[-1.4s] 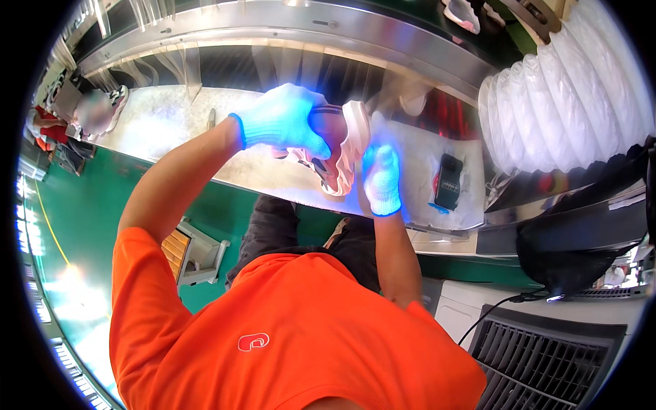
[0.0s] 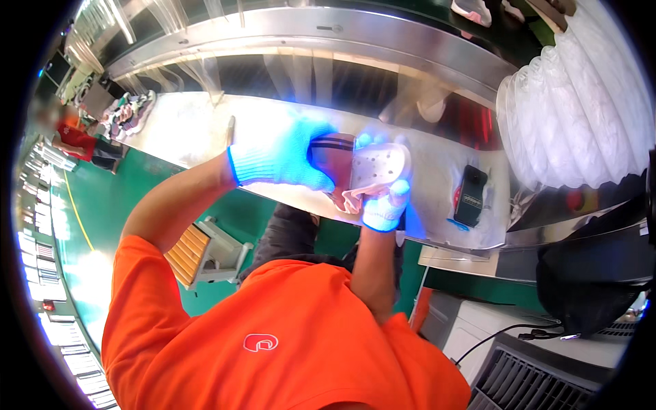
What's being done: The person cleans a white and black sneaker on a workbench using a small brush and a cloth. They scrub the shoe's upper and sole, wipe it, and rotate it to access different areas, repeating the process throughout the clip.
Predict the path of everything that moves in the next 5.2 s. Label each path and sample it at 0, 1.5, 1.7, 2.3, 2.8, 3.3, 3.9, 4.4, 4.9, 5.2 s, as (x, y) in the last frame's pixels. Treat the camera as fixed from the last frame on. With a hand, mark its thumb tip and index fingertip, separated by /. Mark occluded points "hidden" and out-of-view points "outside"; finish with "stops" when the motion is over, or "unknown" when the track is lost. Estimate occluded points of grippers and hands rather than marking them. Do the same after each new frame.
pink, black and white sneaker: (354, 169) (363, 183) (374, 183) (390, 196) (370, 220) (317, 185) (288, 192) (285, 188) (276, 187) (272, 193)
slim black hand tool: hidden hidden hidden hidden (385, 178) (385, 178) (360, 204) (326, 162) (323, 159) (314, 158)
left hand: (327, 187)/(333, 137) (340, 206)/(343, 157) (348, 204)/(349, 159) (368, 216)/(372, 178) (357, 256)/(362, 212) (299, 234)/(297, 133) (267, 233)/(267, 154) (272, 232)/(273, 152) (277, 233)/(280, 151) (276, 236)/(278, 150)
right hand: (388, 187)/(392, 132) (364, 214)/(386, 148) (391, 213)/(399, 140) (399, 201)/(418, 164) (408, 226)/(404, 197) (346, 227)/(385, 184) (363, 160)/(358, 164) (363, 115)/(341, 124) (365, 130)/(326, 137) (354, 127)/(317, 137)

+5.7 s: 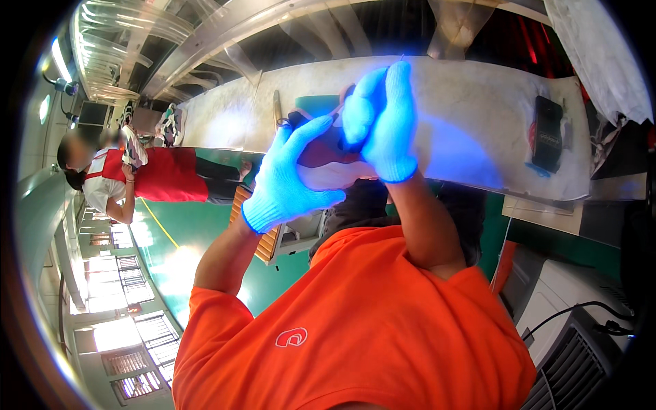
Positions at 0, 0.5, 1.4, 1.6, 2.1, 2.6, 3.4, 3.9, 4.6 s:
pink, black and white sneaker: (330, 154) (331, 155) (320, 146) (331, 146) (326, 148) (379, 136) (382, 133) (376, 139) (386, 143)
slim black hand tool: (375, 111) (383, 120) (350, 115) (375, 120) (354, 121) (406, 104) (396, 107) (386, 122) (446, 137)
left hand: (337, 197)/(326, 122) (333, 199)/(312, 132) (321, 170)/(310, 127) (319, 166)/(309, 126) (315, 167)/(304, 125) (377, 156)/(358, 111) (384, 154)/(352, 94) (382, 158)/(347, 97) (388, 170)/(347, 105)
right hand: (408, 67)/(366, 92) (411, 82)/(372, 102) (381, 75)/(346, 97) (406, 78)/(368, 103) (374, 77)/(348, 100) (407, 59)/(389, 82) (391, 64)/(381, 86) (386, 83)/(375, 102) (406, 171)/(415, 126)

